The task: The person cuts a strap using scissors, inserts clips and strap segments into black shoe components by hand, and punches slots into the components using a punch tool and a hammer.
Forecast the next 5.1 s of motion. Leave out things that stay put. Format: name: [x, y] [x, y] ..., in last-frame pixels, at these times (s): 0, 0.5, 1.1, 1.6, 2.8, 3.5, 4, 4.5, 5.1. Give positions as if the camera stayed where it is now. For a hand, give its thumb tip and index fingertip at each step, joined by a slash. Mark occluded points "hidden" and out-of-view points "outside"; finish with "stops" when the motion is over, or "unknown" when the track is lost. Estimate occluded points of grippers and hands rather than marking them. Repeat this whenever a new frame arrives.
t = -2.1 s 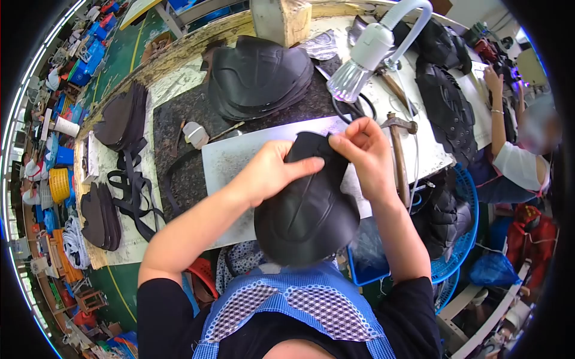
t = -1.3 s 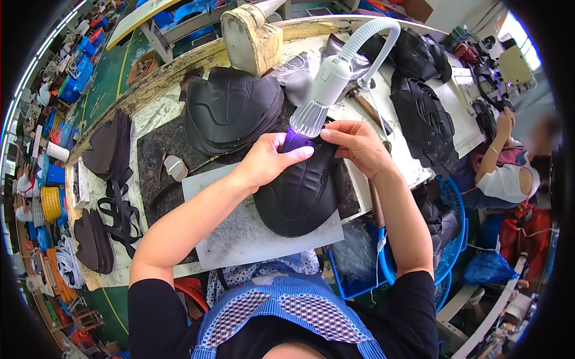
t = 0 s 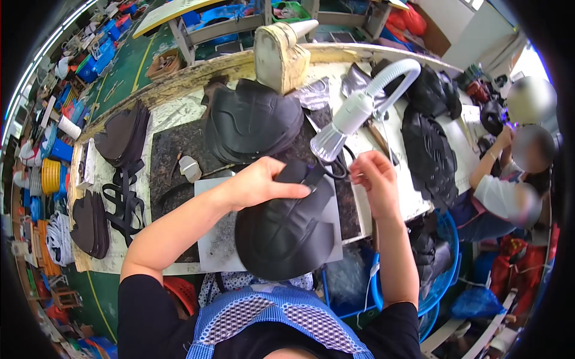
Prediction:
black leather shoe piece: [286, 224] [249, 214] [245, 199] [245, 199] [247, 211] [245, 210] [246, 209] [250, 215] [280, 226]
yellowed glue container with spout: [281, 56] [279, 56] [288, 62] [296, 62] [286, 68] stops
left hand: [307, 194]/[306, 192] [269, 194]/[244, 189] [279, 67]/[272, 25] [284, 65]/[284, 43] [243, 173]/[270, 144] [246, 183]/[268, 180] [247, 175]/[270, 149] [263, 200]/[255, 139] [291, 204]/[289, 147]
right hand: [363, 155]/[356, 163] [306, 32]/[307, 21] [312, 36]/[308, 38] [317, 35]/[312, 38] [278, 197]/[277, 189] [275, 200]/[272, 192] [275, 200]/[273, 191] [278, 202]/[285, 194] [312, 188]/[317, 191]

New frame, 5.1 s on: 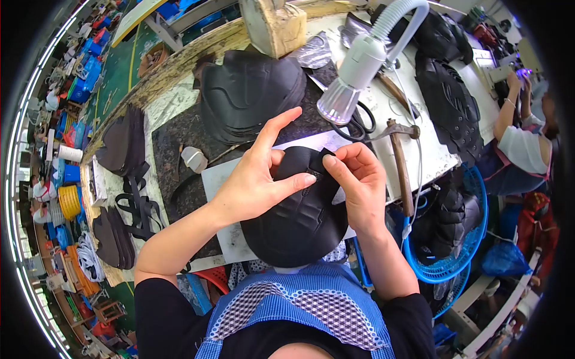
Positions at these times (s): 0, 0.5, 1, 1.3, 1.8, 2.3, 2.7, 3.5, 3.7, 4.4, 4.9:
black leather shoe piece: [296, 211] [314, 204] [316, 198] [320, 175] [325, 172] [313, 173] [312, 174] [316, 175] stops
left hand: [307, 181]/[292, 115] [319, 179]/[309, 120] [323, 172]/[310, 115] [328, 137]/[318, 89] [320, 133]/[316, 96] [295, 143]/[299, 100] [296, 144]/[305, 105] [313, 140]/[310, 106] [314, 141]/[309, 107] [315, 141]/[311, 104] [312, 137]/[305, 98]
right hand: [328, 159]/[334, 161] [341, 153]/[348, 157] [338, 153]/[339, 158] [351, 127]/[347, 130] [350, 129]/[347, 125] [365, 139]/[365, 124] [360, 162]/[360, 148] [333, 117]/[328, 106] [331, 115]/[326, 107] [329, 119]/[323, 115] [365, 136]/[369, 116]

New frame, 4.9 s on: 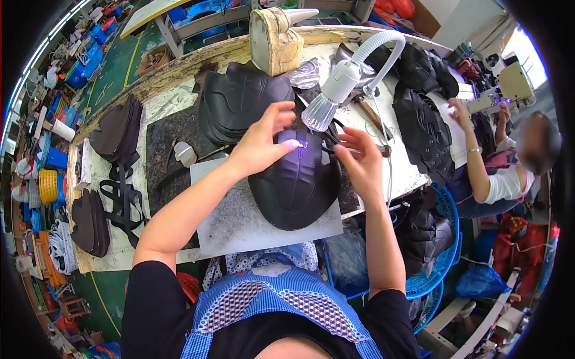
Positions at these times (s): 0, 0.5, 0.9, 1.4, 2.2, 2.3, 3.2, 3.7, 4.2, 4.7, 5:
black leather shoe piece: [295, 180] [296, 182] [296, 182] [296, 182] [297, 182] [298, 182] [301, 180] [301, 180] [298, 184] [300, 185] [302, 189]
left hand: [294, 142]/[293, 109] [348, 273]/[370, 238] [354, 283]/[379, 261] [277, 159]/[269, 129] [299, 156]/[307, 141] [302, 153]/[308, 140] [304, 146]/[306, 138] [299, 150]/[305, 137] [281, 166]/[298, 140] [281, 170]/[300, 145] [276, 175]/[298, 151]
right hand: [340, 146]/[345, 130] [371, 244]/[367, 232] [389, 246]/[371, 254] [402, 226]/[387, 244] [320, 141]/[325, 112] [320, 140]/[326, 110] [350, 238]/[354, 234] [366, 232]/[348, 250] [373, 232]/[348, 246] [369, 228]/[350, 231] [368, 230]/[350, 232]

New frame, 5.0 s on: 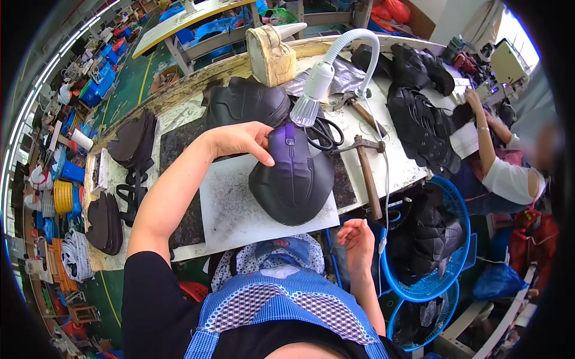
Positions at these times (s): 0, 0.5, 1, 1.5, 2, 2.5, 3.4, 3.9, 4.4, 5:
black leather shoe piece: [291, 176] [293, 176] [316, 186] [415, 147] hidden hidden hidden [486, 89] stops
left hand: [269, 166]/[290, 147] [279, 158]/[294, 146] [313, 187]/[333, 174] [412, 142]/[412, 125] [261, 293]/[282, 275] [189, 270]/[187, 247] [138, 276]/[114, 225] [156, 222]/[151, 217] [156, 211]/[189, 221] [256, 231]/[256, 175]
right hand: [365, 221]/[347, 224] [371, 223]/[352, 225] [365, 213]/[364, 185] [437, 169]/[435, 156] [436, 201]/[427, 220] [275, 232]/[265, 248] [146, 276]/[141, 265] [225, 221]/[239, 245] [249, 208]/[265, 232] [243, 210]/[208, 208]

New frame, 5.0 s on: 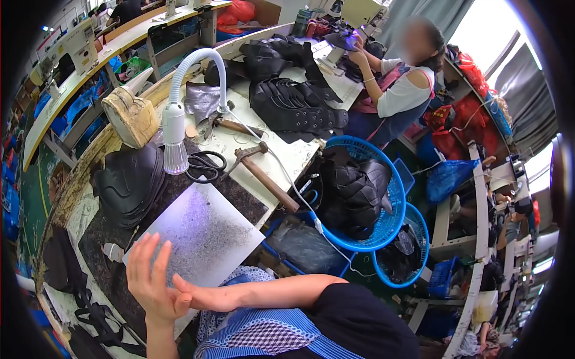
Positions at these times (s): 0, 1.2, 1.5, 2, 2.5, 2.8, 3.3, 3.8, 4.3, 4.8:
black-handled scissors: [200, 166] [200, 166] [200, 166] [200, 166] [200, 166] [200, 166] [200, 166] [200, 166] [194, 171] [229, 221]
left hand: [193, 292]/[164, 243] [114, 288]/[131, 296] [115, 282]/[129, 277] [134, 283]/[153, 271] [164, 313]/[169, 300] [178, 337]/[192, 304] [120, 287]/[137, 299] [212, 180]/[204, 165] [202, 186]/[194, 186] [249, 267]/[241, 258]
right hand: [174, 280]/[149, 293] [198, 260]/[221, 283] [279, 241]/[249, 348] [362, 216]/outside [205, 348]/[174, 352] [179, 357]/[148, 329] [307, 231]/[301, 251] [269, 195]/[265, 194] [260, 194]/[256, 197] [269, 220]/[267, 211]

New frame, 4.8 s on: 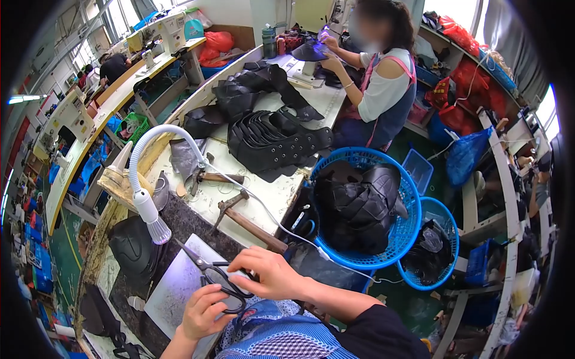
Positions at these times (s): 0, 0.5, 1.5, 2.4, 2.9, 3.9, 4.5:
black-handled scissors: [214, 275] [324, 269] hidden hidden hidden hidden hidden
left hand: [235, 313]/[224, 307] [293, 312]/[298, 303] [210, 301]/[205, 307] [206, 313]/[204, 318] [190, 319]/[187, 322] [133, 339]/[129, 339] [129, 311]/[124, 305]
right hand: [234, 278]/[234, 269] [327, 285]/[323, 253] [321, 223]/[318, 218] [210, 291]/[232, 288] [195, 307]/[212, 301] [194, 303]/[208, 302] [189, 308]/[209, 302]

